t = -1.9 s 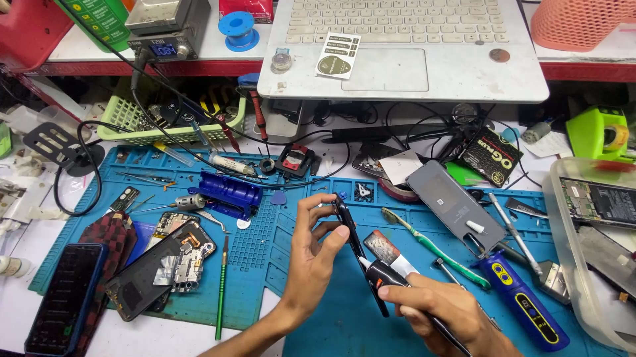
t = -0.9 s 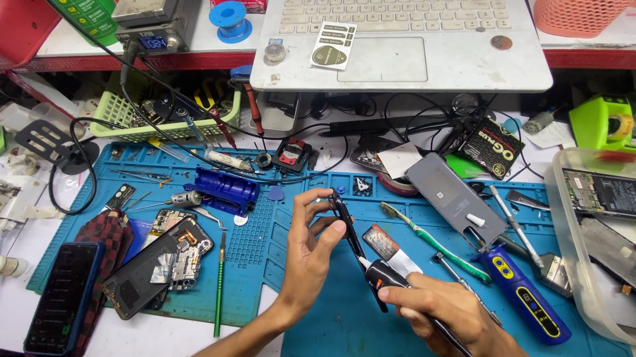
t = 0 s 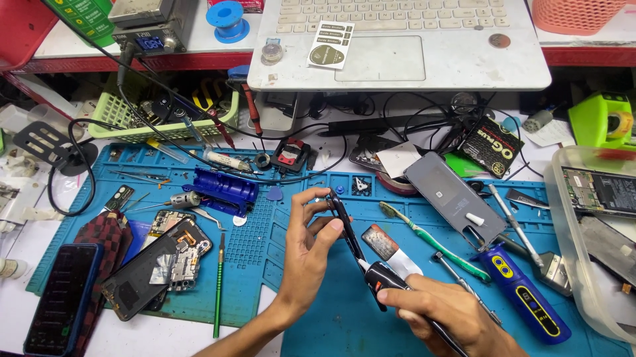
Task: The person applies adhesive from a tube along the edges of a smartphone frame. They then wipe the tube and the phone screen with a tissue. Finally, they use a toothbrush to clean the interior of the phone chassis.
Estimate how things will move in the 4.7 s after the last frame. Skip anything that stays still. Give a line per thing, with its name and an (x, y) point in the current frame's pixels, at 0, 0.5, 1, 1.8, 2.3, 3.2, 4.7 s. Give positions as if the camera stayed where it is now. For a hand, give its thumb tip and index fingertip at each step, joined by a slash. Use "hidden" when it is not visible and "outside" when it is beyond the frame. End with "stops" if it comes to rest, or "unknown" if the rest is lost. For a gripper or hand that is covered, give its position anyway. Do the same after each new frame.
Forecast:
black adhesive tube: (413, 307) (414, 309) (414, 309) (415, 311) (416, 313) (417, 317) (425, 314)
left hand: (338, 223)/(329, 193) (338, 221)/(329, 193) (337, 221)/(328, 191) (337, 220)/(328, 191) (336, 219)/(327, 192) (335, 218)/(327, 191) (353, 233)/(331, 188)
right hand: (408, 313)/(383, 293) (407, 315)/(384, 295) (408, 317)/(385, 296) (409, 317)/(385, 298) (409, 320)/(386, 297) (412, 320)/(389, 303) (420, 318)/(394, 303)

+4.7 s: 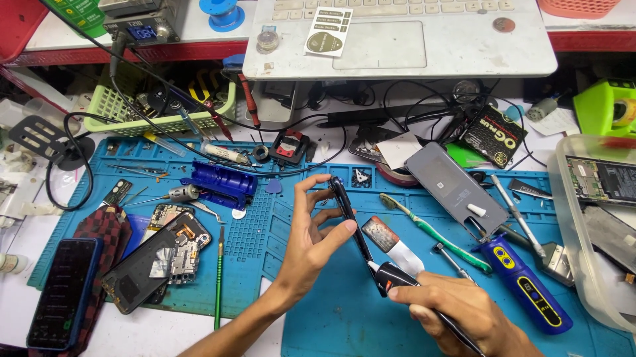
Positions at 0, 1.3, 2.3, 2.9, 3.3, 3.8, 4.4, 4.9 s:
black smartphone: (358, 235) (361, 238) (361, 235) (362, 235) (368, 241) (391, 266) (385, 277) (373, 262)
black adhesive tube: (425, 305) (433, 313) (433, 315) (449, 322) (473, 259) (460, 251) (455, 269) (445, 287)
left hand: (353, 224)/(330, 179) (357, 227)/(331, 183) (356, 225)/(330, 181) (357, 226)/(331, 182) (366, 242)/(346, 187) (373, 305)/(398, 253) (365, 308)/(395, 276) (338, 252)/(374, 253)
right hand: (421, 309)/(394, 295) (427, 310)/(401, 298) (422, 321)/(402, 303) (442, 323)/(423, 313) (467, 262)/(454, 234) (408, 277)/(441, 230) (404, 280)/(436, 248) (394, 300)/(425, 270)

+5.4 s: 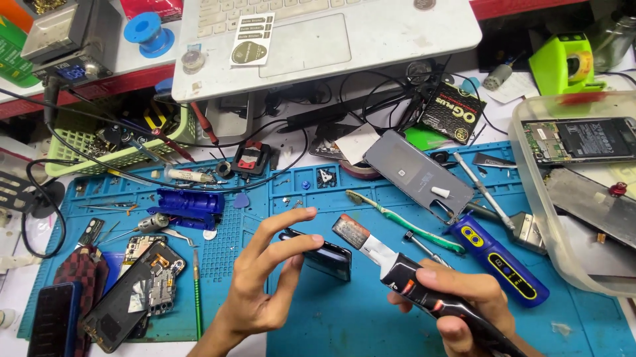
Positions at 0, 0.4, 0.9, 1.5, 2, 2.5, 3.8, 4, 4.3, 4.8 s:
black smartphone: (322, 255) (323, 261) (321, 263) (322, 263) (323, 264) (322, 264) (282, 237) (282, 239) (279, 241) (277, 243)
black adhesive tube: (443, 302) (424, 300) (417, 304) (420, 305) (418, 306) (419, 307) (356, 277) (352, 260) (356, 263) (358, 265)
left hand: (294, 256)/(317, 242) (305, 276)/(315, 252) (314, 278)/(316, 254) (312, 278)/(316, 253) (312, 278)/(317, 256) (311, 277)/(316, 256) (247, 200)/(255, 191) (251, 205)/(260, 195) stops
right hand: (442, 316)/(421, 268) (427, 321)/(408, 280) (421, 326)/(398, 290) (425, 326)/(402, 291) (422, 327)/(398, 293) (423, 326)/(402, 295) (337, 284)/(335, 249) (335, 265)/(338, 230) (337, 261)/(337, 232) (339, 264)/(336, 236)

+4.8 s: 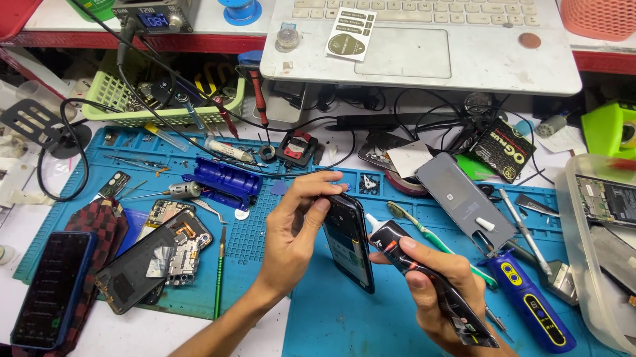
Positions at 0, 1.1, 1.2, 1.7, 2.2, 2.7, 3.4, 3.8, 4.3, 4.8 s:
right hand: (410, 276)/(405, 246) (411, 273)/(405, 247) (411, 276)/(405, 247) (410, 277)/(404, 247) (409, 278)/(401, 248) (408, 281)/(400, 250) (406, 282)/(397, 256) stops

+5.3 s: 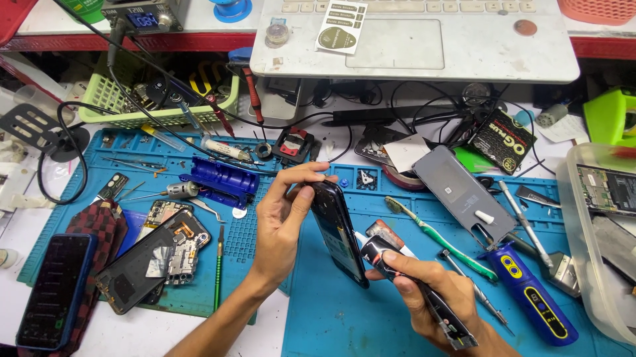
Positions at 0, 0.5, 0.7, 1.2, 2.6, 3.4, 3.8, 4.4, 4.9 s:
black adhesive tube: (414, 287) (414, 289) (413, 291) (412, 293) (410, 302) (411, 305) (409, 306) (410, 309) (411, 312)
left hand: (311, 189)/(321, 179) (309, 188)/(319, 179) (309, 188)/(318, 178) (307, 186)/(316, 177) (339, 212)/(318, 178) (336, 211)/(316, 177) stops
right hand: (399, 281)/(389, 256) (398, 283)/(388, 257) (399, 285)/(389, 259) (399, 288)/(387, 259) (395, 297)/(383, 270) (396, 300)/(383, 276) (393, 302)/(380, 279) (397, 308)/(382, 284) (397, 310)/(384, 285)

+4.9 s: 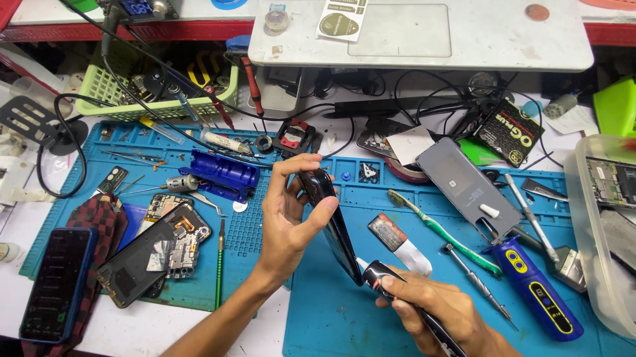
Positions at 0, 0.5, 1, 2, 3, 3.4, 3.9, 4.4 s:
black smartphone: (335, 228) (335, 227) (335, 225) (331, 222) (330, 221) (327, 218) (320, 228) (351, 271)
black adhesive tube: (412, 307) (413, 309) (413, 311) (416, 315) (417, 319) (461, 270) (392, 265) (372, 288)
left hand: (334, 204)/(316, 173) (333, 203)/(316, 172) (330, 200)/(314, 168) (325, 194)/(308, 166) (320, 191)/(305, 163) (314, 181)/(303, 160) (294, 173)/(305, 158) (350, 238)/(347, 200)
right hand: (398, 306)/(386, 280) (399, 310)/(383, 286) (402, 310)/(387, 288) (404, 314)/(389, 288) (402, 313)/(389, 292) (443, 269)/(437, 242) (360, 333)/(373, 235) (358, 325)/(360, 235)

